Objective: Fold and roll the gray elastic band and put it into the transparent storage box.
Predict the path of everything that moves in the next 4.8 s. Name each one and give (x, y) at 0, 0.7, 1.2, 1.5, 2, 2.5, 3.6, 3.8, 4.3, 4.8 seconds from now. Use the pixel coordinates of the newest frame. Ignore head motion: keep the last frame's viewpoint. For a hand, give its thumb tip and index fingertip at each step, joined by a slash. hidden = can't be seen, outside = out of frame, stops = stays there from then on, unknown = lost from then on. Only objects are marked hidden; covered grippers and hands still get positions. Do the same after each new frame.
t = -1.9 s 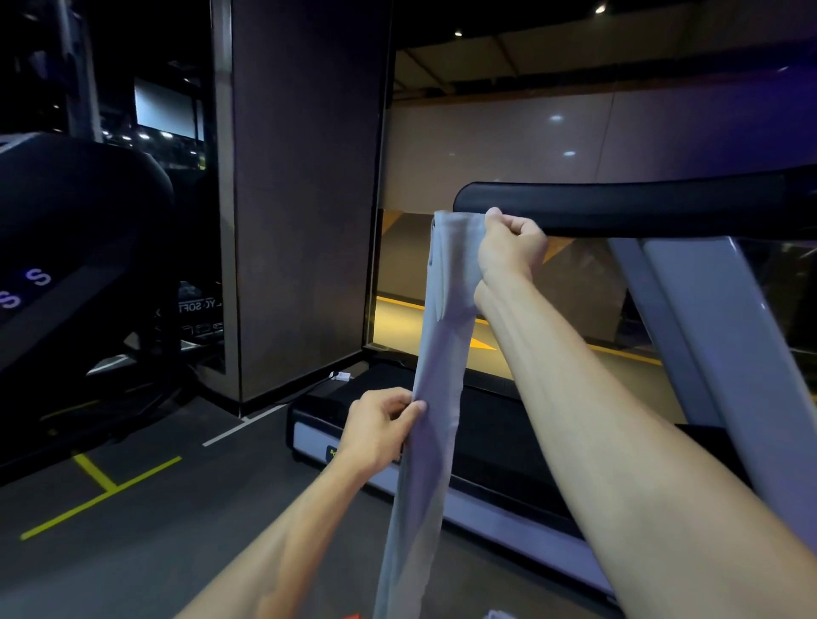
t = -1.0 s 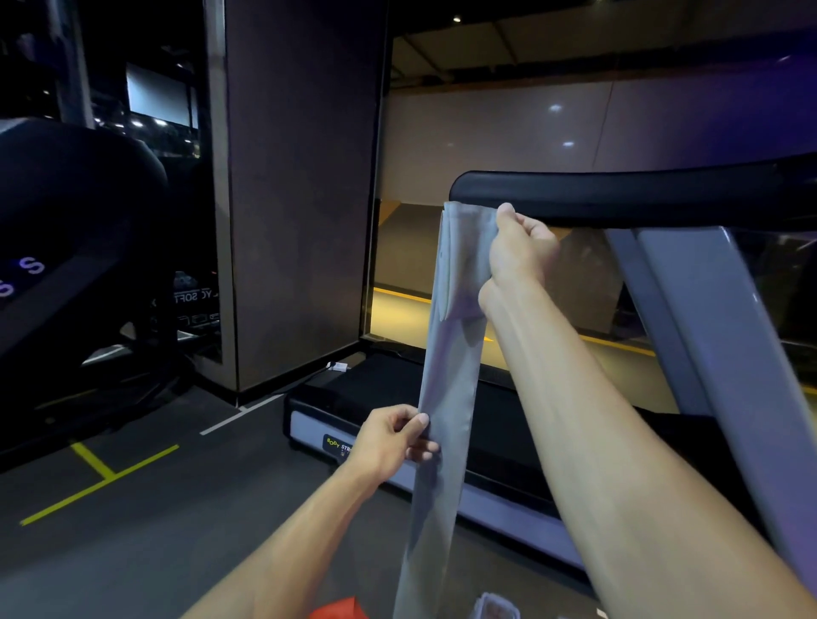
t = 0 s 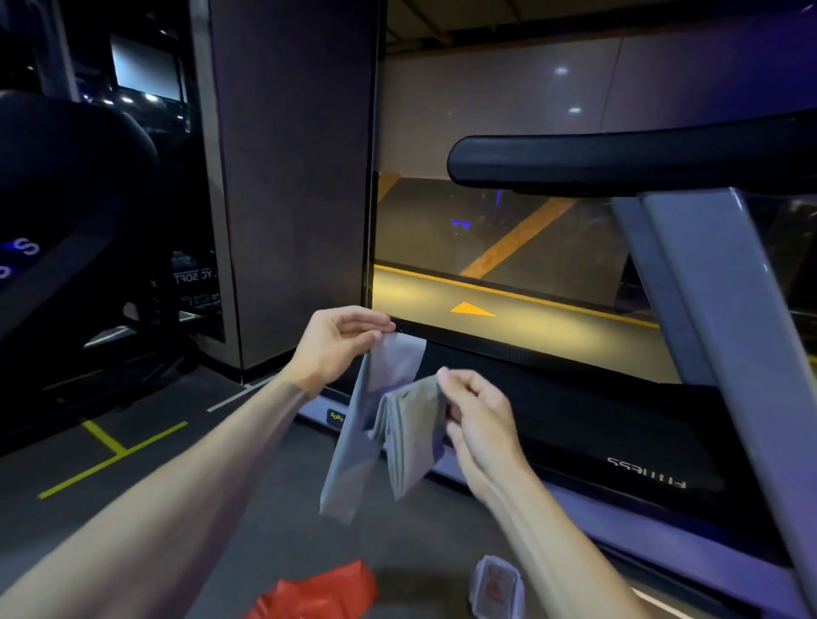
gray elastic band: (396, 415) (437, 417) (413, 406) (415, 401) (421, 388) (430, 349) (433, 353) (430, 354) (439, 359) (441, 358)
left hand: (378, 339)/(385, 325) (437, 348)/(428, 321) (423, 342)/(417, 321) (410, 322)/(402, 302) (397, 301)/(400, 275) (423, 416)/(401, 368) (407, 403)/(416, 414) (406, 401)/(411, 414) (411, 415)/(402, 413) (424, 411)/(426, 425)
right hand: (437, 374)/(434, 386) (470, 330)/(465, 338) (463, 333)/(460, 341) (448, 313)/(450, 322) (456, 272)/(456, 285) (456, 229)/(454, 240) (470, 223)/(466, 235) (463, 227)/(459, 239) (472, 226)/(467, 237) (477, 226)/(471, 239)

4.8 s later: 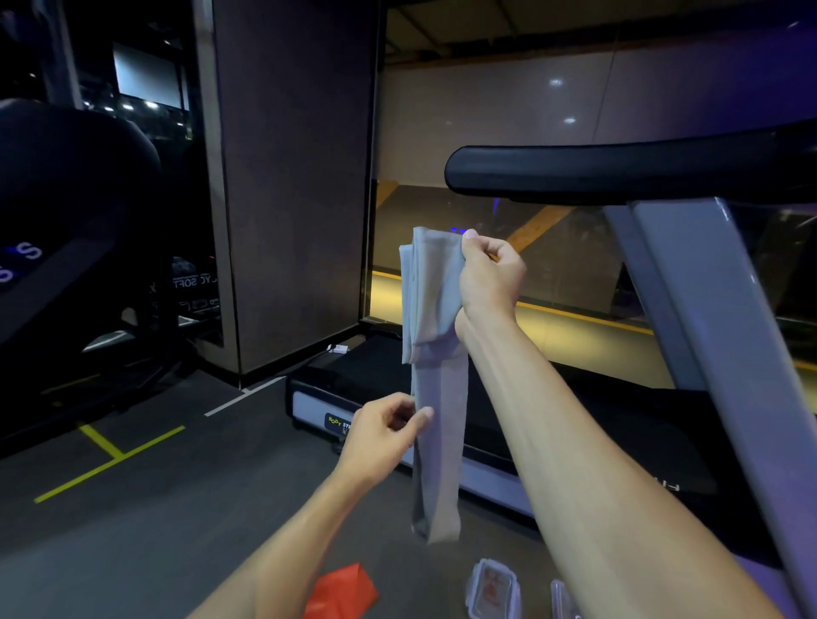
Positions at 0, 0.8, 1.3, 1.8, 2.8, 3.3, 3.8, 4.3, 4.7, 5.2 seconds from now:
gray elastic band: (438, 357) (442, 360) (444, 374) (434, 376) (432, 361) (418, 346) (421, 355) (416, 361) (418, 394) (426, 518)
left hand: (422, 410)/(424, 423) (424, 427)/(426, 435) (414, 441)/(404, 443) (419, 516)/(419, 513) (393, 573)/(397, 580) (388, 531)/(365, 515) (405, 400)/(406, 381) (391, 404)/(397, 410) (395, 439)/(400, 443) (397, 425)/(396, 412)
right hand: (472, 232)/(466, 244) (485, 236)/(479, 250) (496, 247)/(491, 260) (475, 249)/(470, 258) (479, 254)/(475, 263) (457, 236)/(452, 245) (455, 241)/(455, 252) (458, 234)/(455, 247) (458, 264)/(455, 278) (443, 456)/(440, 467)

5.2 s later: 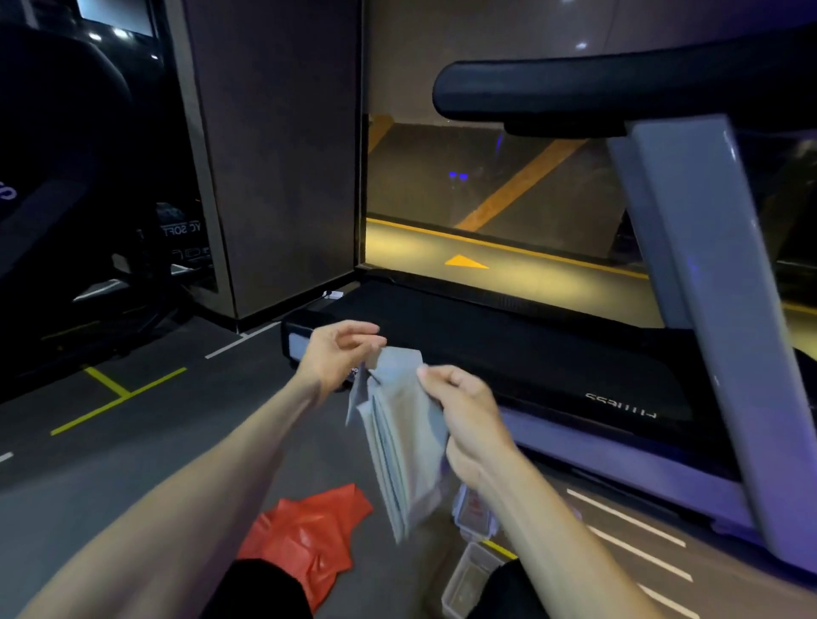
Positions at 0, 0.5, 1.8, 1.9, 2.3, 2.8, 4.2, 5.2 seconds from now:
gray elastic band: (402, 428) (376, 398) (409, 364) (412, 359) (408, 364) (398, 365) (389, 444) (388, 491)
left hand: (377, 346)/(376, 335) (375, 341)/(370, 328) (388, 317)/(394, 311) (400, 324)/(398, 308) (407, 338)/(403, 313) (391, 345)/(387, 324) (372, 454)/(377, 447) (367, 456)/(367, 467)
right hand: (417, 370)/(414, 380) (391, 368)/(396, 375) (440, 324)/(437, 331) (442, 322)/(439, 329) (440, 326)/(435, 329) (415, 332)/(415, 332) (393, 408)/(393, 410) (401, 486)/(400, 489)

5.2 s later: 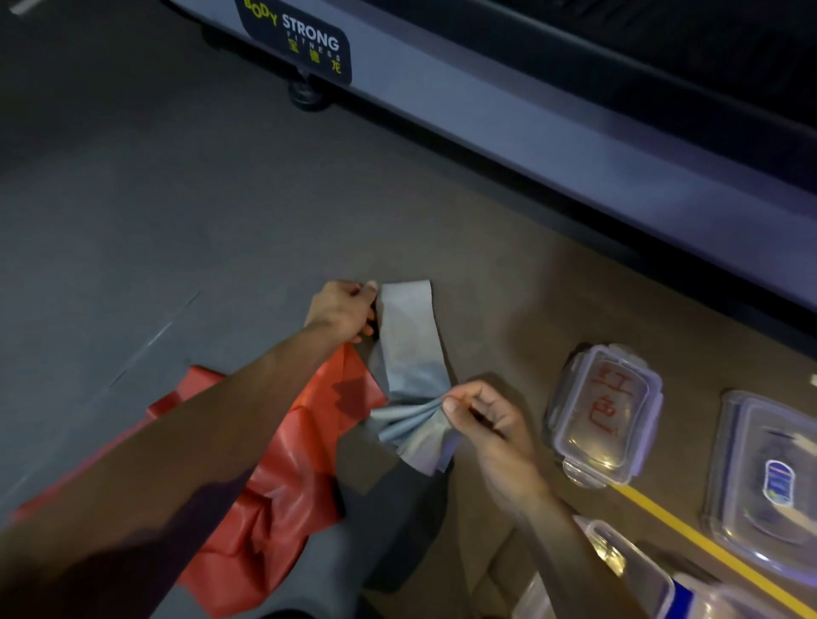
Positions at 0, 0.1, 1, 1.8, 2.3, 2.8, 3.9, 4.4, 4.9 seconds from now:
gray elastic band: (415, 383) (417, 383) (423, 385) (429, 382) (426, 392) (421, 418) hidden hidden hidden
left hand: (371, 281)/(372, 303) (388, 285)/(379, 312) (411, 294)/(412, 289) (422, 295)/(400, 297) (431, 367)/(436, 347) (425, 360)/(436, 342) unknown
right hand: (445, 407)/(442, 406) (447, 405)/(442, 407) (451, 402)/(446, 404) (461, 395)/(458, 399) (459, 405)/(455, 404) (471, 464)/(466, 464) unknown

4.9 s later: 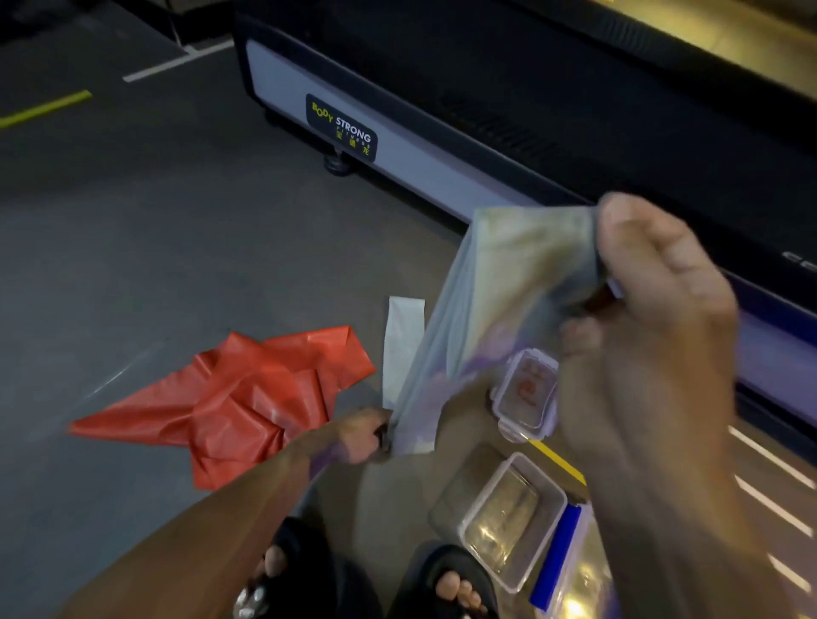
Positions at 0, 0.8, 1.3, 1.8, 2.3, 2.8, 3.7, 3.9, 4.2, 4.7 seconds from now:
gray elastic band: hidden (446, 292) (406, 335) (405, 380) (409, 379) (407, 379) (400, 397) (401, 393) stops

